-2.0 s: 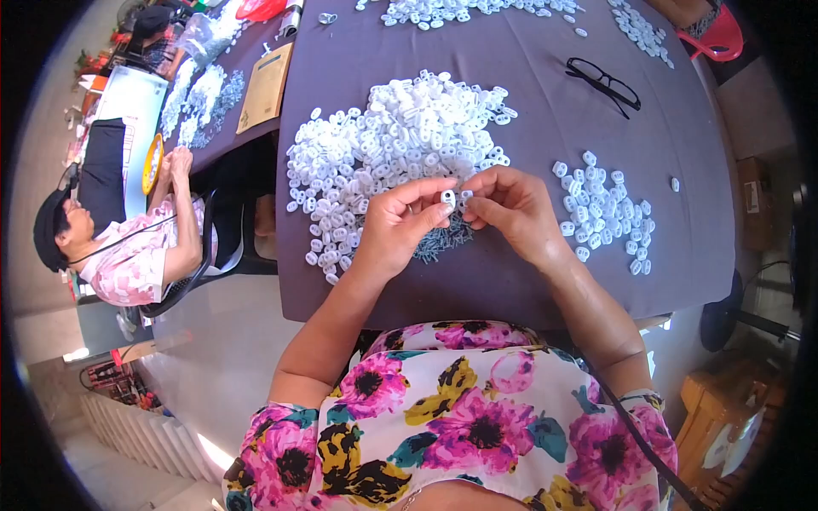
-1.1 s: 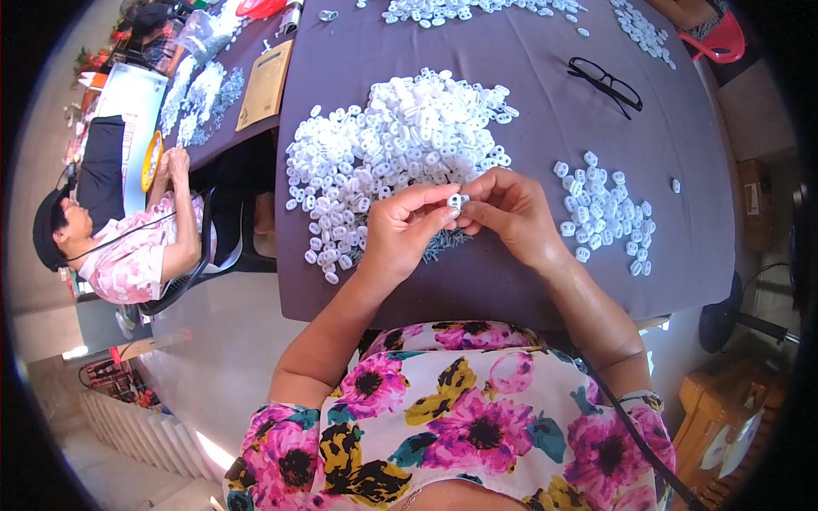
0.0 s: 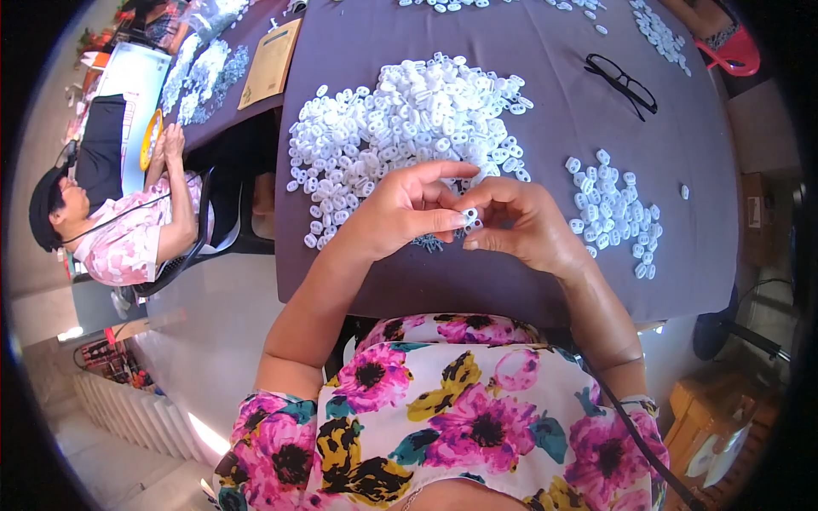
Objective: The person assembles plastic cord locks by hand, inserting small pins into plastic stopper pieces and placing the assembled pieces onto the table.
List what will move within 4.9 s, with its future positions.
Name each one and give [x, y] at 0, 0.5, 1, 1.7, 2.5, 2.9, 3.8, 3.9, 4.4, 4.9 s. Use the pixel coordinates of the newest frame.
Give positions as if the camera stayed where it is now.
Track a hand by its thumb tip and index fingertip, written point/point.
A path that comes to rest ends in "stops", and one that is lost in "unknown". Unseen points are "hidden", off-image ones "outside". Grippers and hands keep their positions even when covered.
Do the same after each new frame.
white plastic stopper piece: [469, 216] [472, 235] [473, 228] hidden hidden hidden hidden hidden hidden hidden
white plastic stopper piece with pins: [474, 222] [474, 239] [475, 230] hidden hidden hidden hidden hidden hidden hidden
left hand: [460, 219]/[474, 173] [466, 235]/[484, 194] [467, 228]/[483, 189] [451, 190]/[453, 177] [418, 187]/[425, 169] [433, 177]/[433, 164] [446, 177]/[449, 164] [446, 177]/[446, 166] [455, 180]/[456, 166] [428, 166]/[432, 168]
right hand: [470, 244]/[458, 211] [473, 258]/[467, 232] [468, 245]/[466, 236] [543, 234]/[534, 217] [485, 236]/[486, 230] [481, 228]/[478, 223] [486, 234]/[479, 227] [487, 233]/[481, 226] [486, 231]/[482, 224] [484, 218]/[479, 207]

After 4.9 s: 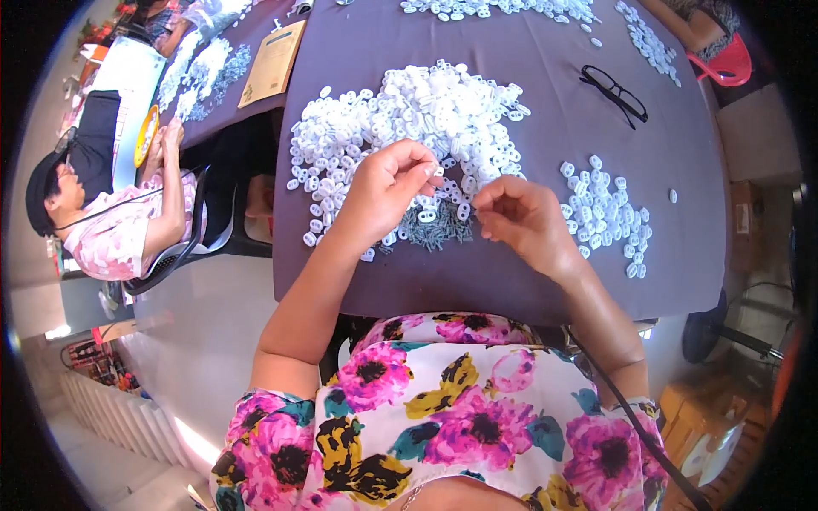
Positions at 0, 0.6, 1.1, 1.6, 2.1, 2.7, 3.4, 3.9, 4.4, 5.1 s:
white plastic stopper piece: [437, 171] [457, 188] [460, 191] [466, 184] [468, 187] [468, 190] [468, 192] [465, 189] [471, 189] [484, 186]
left hand: [430, 167]/[433, 169] [457, 191]/[470, 182] [452, 188]/[461, 180] [458, 189]/[469, 174] [464, 197]/[473, 177] [464, 202]/[470, 180] [466, 203]/[471, 181] [462, 202]/[468, 182] [455, 188]/[468, 181] [441, 208]/[440, 195]
right hand: [482, 218]/[478, 207] [476, 206]/[474, 191] [472, 200]/[471, 187] [479, 197]/[480, 180] [484, 198]/[485, 181] [484, 197]/[487, 182] [483, 199]/[484, 183] [484, 192]/[484, 184] [483, 192]/[477, 183] [496, 176]/[490, 175]

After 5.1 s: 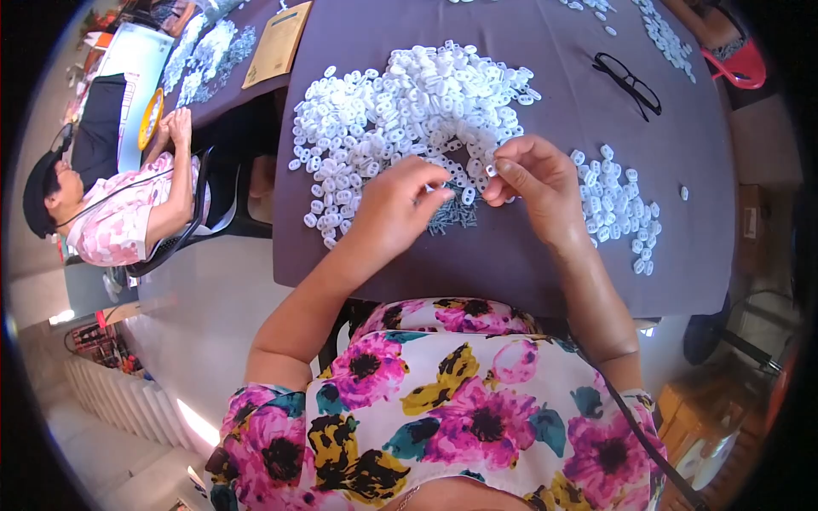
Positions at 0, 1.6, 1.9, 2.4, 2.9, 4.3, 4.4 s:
white plastic stopper piece: [491, 170] [485, 174] [483, 178] [480, 182] [481, 178] [481, 182] [478, 185]
left hand: [446, 191]/[445, 178] [459, 177]/[465, 160] [461, 178]/[468, 153] stops
right hand: [503, 160]/[498, 159] [495, 172]/[490, 162] [490, 178]/[484, 167] [487, 183]/[481, 172] stops

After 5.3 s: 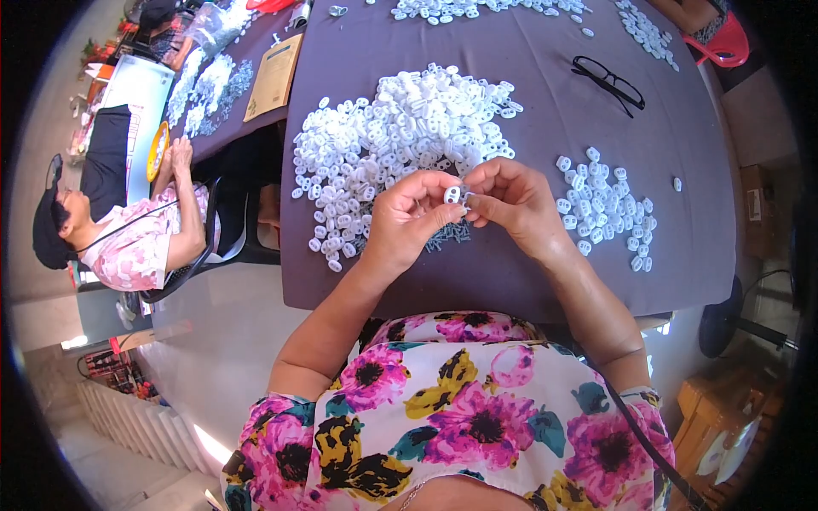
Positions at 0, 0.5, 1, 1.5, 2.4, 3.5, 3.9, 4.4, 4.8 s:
white plastic stopper piece: [465, 199] [465, 200] [463, 199] [464, 195] [459, 200] [464, 219] [465, 230] [464, 233] [461, 215]
white plastic stopper piece: [452, 194] [456, 198] [456, 198] [453, 194] [451, 196] [461, 212] [462, 224] [461, 227] [456, 210]
left hand: [457, 208]/[456, 183] [461, 212]/[460, 187] [461, 211]/[461, 188] [457, 206]/[457, 182] [452, 207]/[453, 172] [450, 216]/[458, 187] [451, 222]/[458, 189] [451, 228]/[458, 194] [446, 219]/[449, 186]
right hand: [472, 199]/[467, 185] [471, 199]/[467, 184] [472, 198]/[468, 181] [474, 194]/[470, 177] [469, 211]/[466, 175] [459, 238]/[456, 211] [463, 245]/[454, 222] [466, 247]/[452, 224] [466, 231]/[452, 200]

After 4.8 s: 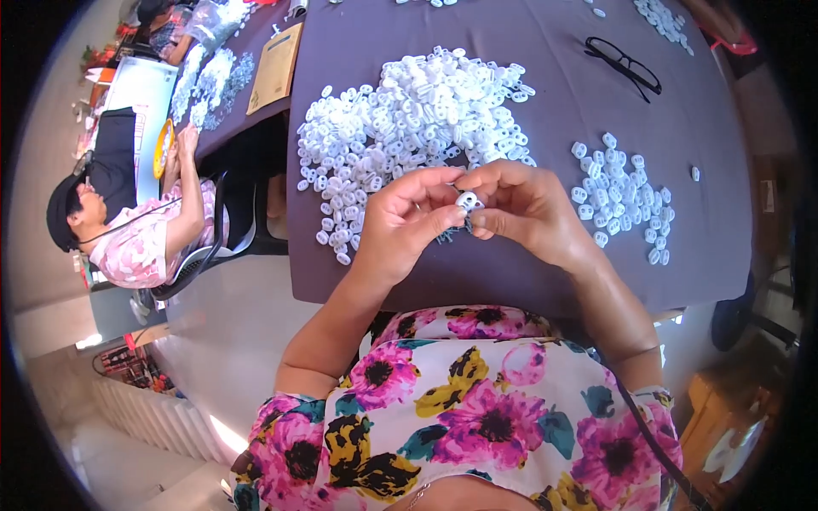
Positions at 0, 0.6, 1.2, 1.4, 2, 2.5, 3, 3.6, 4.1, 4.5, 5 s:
white plastic stopper piece: [472, 206] [472, 211] [469, 242] [457, 278] [418, 334] [425, 309] hidden hidden hidden hidden hidden
white plastic stopper piece: [467, 201] [469, 205] [462, 232] [451, 267] [414, 326] [422, 306] hidden hidden hidden hidden hidden
left hand: [456, 210]/[458, 175] [461, 215]/[463, 179] [449, 234]/[457, 193] [437, 267]/[448, 221] [400, 326]/[403, 282] [409, 310]/[418, 271] [441, 269]/[448, 241] [430, 259]/[438, 237] [430, 261]/[438, 239] [437, 268]/[440, 247] [435, 267]/[438, 250]
right hand: [477, 223]/[462, 190] [474, 225]/[462, 202] [471, 264]/[453, 223] [459, 295]/[443, 262] [412, 354]/[409, 328] [418, 319]/[419, 308] [453, 284]/[451, 270] [573, 187]/[579, 166] [560, 201]/[561, 189] [560, 202]/[561, 193] [559, 209]/[560, 199]

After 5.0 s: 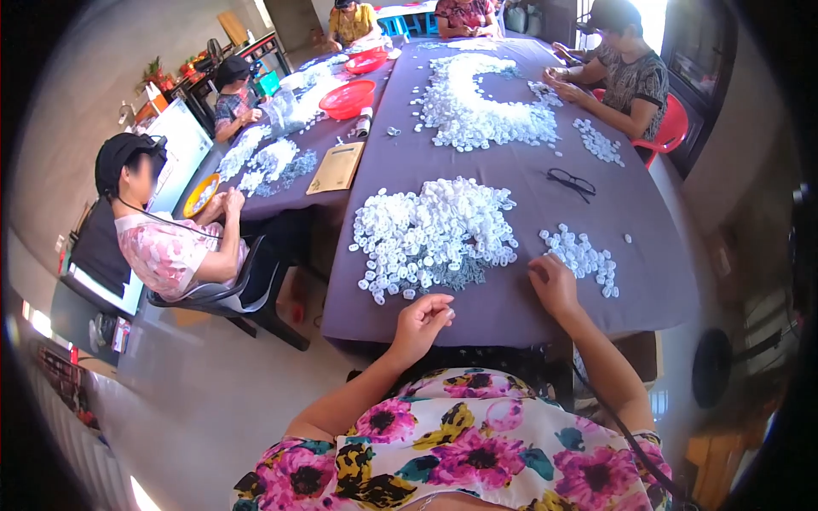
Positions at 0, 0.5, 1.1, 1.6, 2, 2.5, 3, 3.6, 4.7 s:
left hand: [448, 312]/[451, 301] [435, 306]/[437, 297] [426, 295]/[429, 282] [438, 306]/[441, 294] [455, 282]/[456, 271] [469, 276]/[471, 265] [454, 292]/[450, 287] [450, 307]/[451, 297] [449, 308]/[452, 297]
right hand: [533, 273]/[533, 266] [485, 250]/[483, 241] [467, 269]/[466, 265] [474, 293]/[472, 288] [495, 287]/[494, 279] [493, 286]/[490, 278] [500, 294]/[494, 286] [497, 291]/[498, 285] [497, 276]/[497, 272]

